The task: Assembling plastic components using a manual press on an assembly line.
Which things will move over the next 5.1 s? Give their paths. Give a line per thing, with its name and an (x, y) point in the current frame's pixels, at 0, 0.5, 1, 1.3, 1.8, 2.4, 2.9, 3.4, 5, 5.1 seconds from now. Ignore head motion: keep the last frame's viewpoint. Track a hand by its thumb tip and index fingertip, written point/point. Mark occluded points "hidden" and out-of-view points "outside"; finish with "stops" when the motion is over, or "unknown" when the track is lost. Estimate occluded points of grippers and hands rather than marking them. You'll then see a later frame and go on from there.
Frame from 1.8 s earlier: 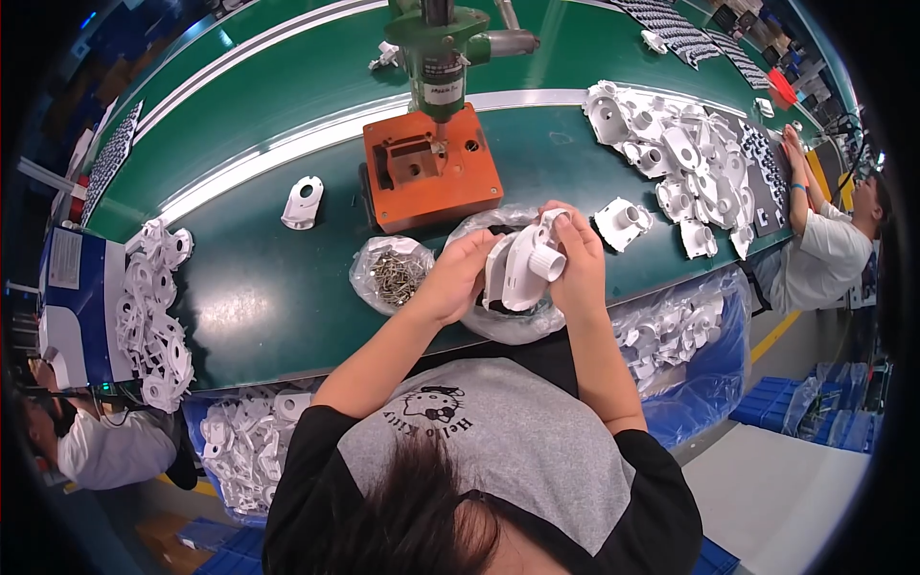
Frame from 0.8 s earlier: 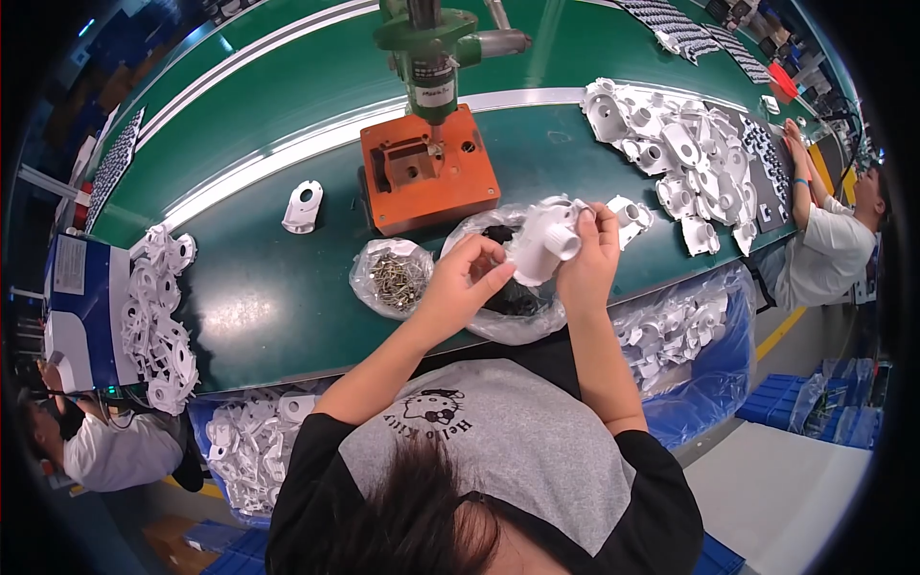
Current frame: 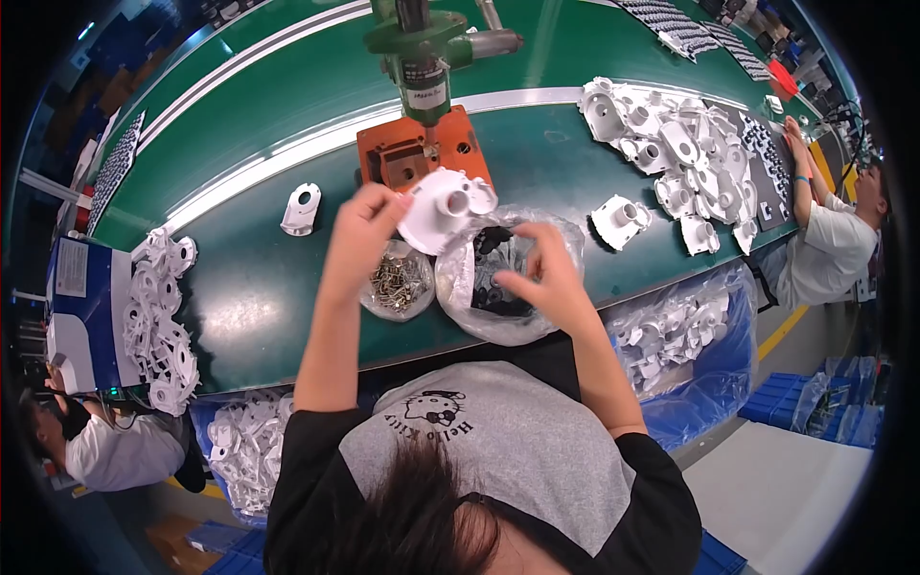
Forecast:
white plastic housing with tube: (446, 208) (413, 159) (408, 160) (418, 156) (416, 158) (412, 159) (421, 160) stops
left hand: (407, 198)/(402, 213) (385, 129)/(371, 141) (375, 136)/(361, 139) (403, 170)/(389, 153) (431, 219)/(405, 171) (425, 212)/(401, 164) (414, 182)/(400, 145) (447, 211)/(423, 168) stops
right hand: (503, 274)/(515, 237) (481, 283)/(487, 276) (485, 276)/(492, 267) (499, 266)/(500, 263) (474, 139)/(475, 137) (457, 135)/(459, 131) (456, 136)/(459, 133) (451, 139)/(454, 135) (405, 281)/(399, 270) (405, 282)/(399, 270)

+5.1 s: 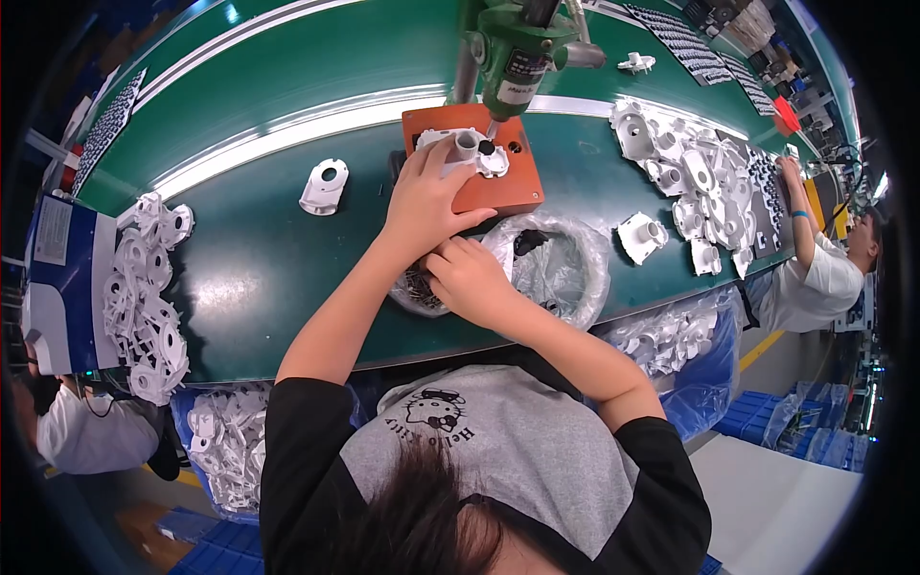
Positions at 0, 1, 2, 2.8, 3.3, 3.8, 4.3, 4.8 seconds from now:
right hand: (434, 275)/(430, 263) (438, 267)/(444, 260) (437, 263)/(438, 253) (438, 264)/(438, 254) (438, 264)/(438, 253) (439, 266)/(439, 255) (439, 268)/(439, 256) (514, 197)/(513, 189)

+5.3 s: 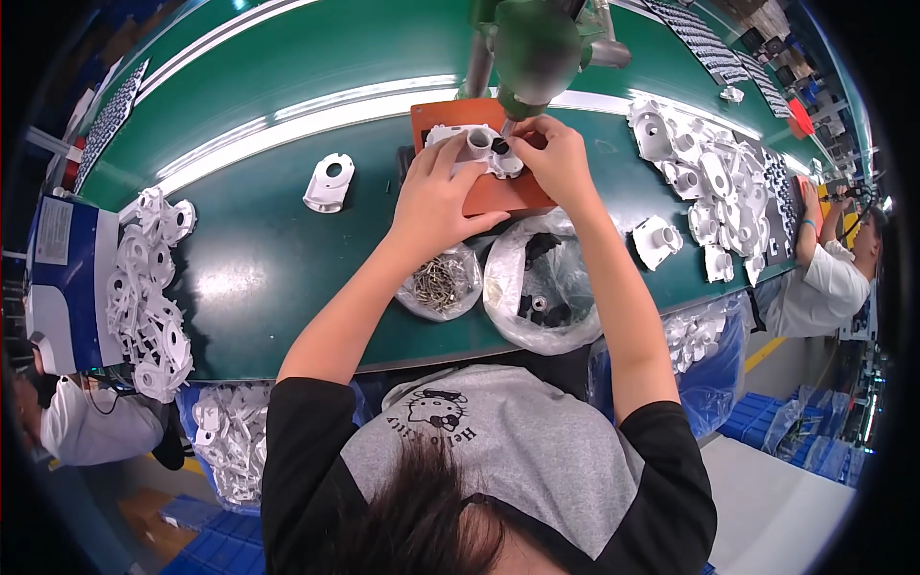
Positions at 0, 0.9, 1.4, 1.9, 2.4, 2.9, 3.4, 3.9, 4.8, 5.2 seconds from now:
white plastic housing with tube: (479, 149) (471, 132) (429, 134) (460, 134) (513, 158) (496, 146) (315, 40) stops
press lever with red grip: (604, 20) outside outside (706, 91) (712, 162) (629, 13) stops
white plastic cover plate: hidden hidden hidden hidden hidden hidden hidden hidden (286, 282) (346, 279)
white plastic cover plate: hidden hidden hidden hidden hidden hidden hidden hidden (275, 322) (318, 294)
left hand: (496, 214)/(481, 163) (499, 215)/(484, 166) (488, 215)/(471, 182) (490, 219)/(477, 176) (479, 185)/(451, 131) (423, 136)/(412, 121) (328, 123)/(284, 106) (130, 331)/(111, 354) (232, 255)/(200, 254) (303, 261)/(270, 243)
right hand: (512, 140)/(514, 133) (527, 182)/(514, 166) outside unknown

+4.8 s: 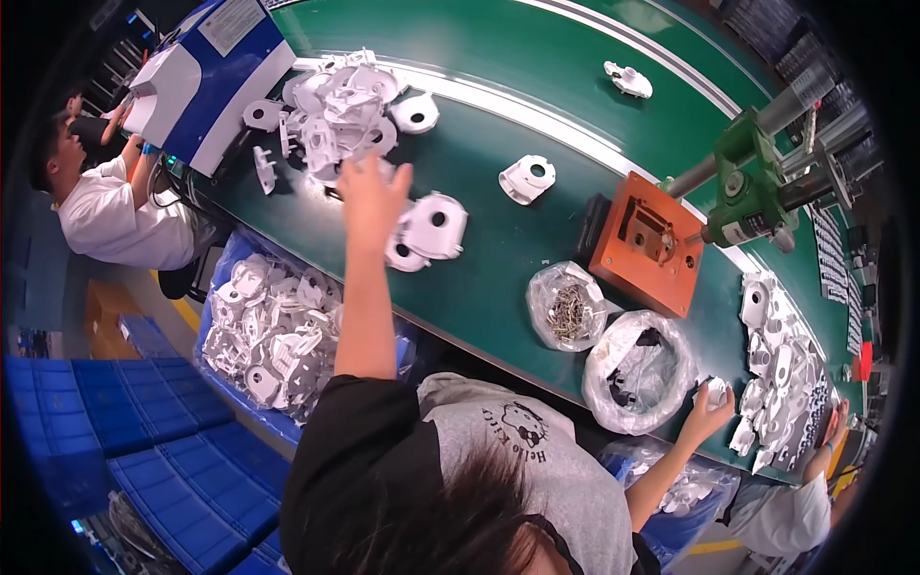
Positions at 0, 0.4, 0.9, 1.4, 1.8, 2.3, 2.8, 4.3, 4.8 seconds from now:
white plastic housing with tube: (714, 391) (711, 391) (724, 401) (667, 359) (665, 357) (655, 374) (640, 223) (656, 238) (655, 238)
white plastic cover plate: (436, 226) (504, 261) (518, 257) (646, 354) (658, 353) (650, 373) hidden hidden hidden
white plastic cover plate: (404, 250) (476, 251) stops
white plastic cover plate: hidden (476, 215) (498, 200) stops
white plastic cover plate: hidden (479, 178) (500, 160) stops
left hand: (403, 169)/(373, 146) (482, 222)/(463, 187) (504, 244)/(508, 222) (636, 343)/(642, 338) (634, 373)/(643, 339) (636, 401)/(645, 354) (647, 195)/(640, 191) (630, 290)/(648, 242) (630, 278)/(647, 241)
right hand: (707, 385)/(730, 387) (698, 385)/(729, 385) (713, 401)/(736, 397) (628, 370)/(681, 355) (640, 371)/(681, 349) (669, 384)/(683, 350) (638, 351)/(652, 334) (678, 244)/(676, 245) (669, 243)/(681, 240)

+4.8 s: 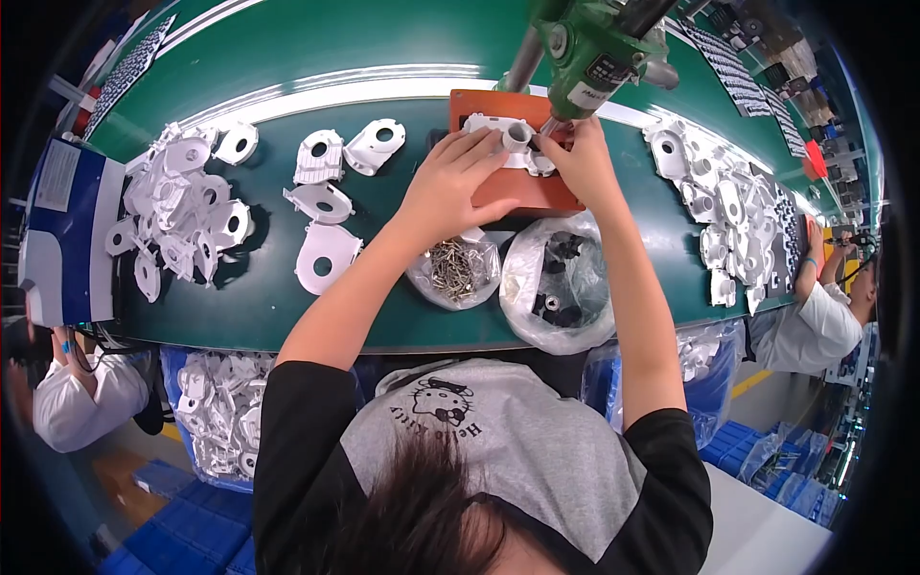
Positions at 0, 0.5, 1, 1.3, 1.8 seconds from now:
left hand: (505, 198)/(502, 151) (493, 180)/(500, 154) stops
right hand: (533, 140)/(548, 129) (439, 283)/(438, 273) (538, 185)/(538, 178) (550, 136)/(548, 135) (549, 134)/(544, 132)

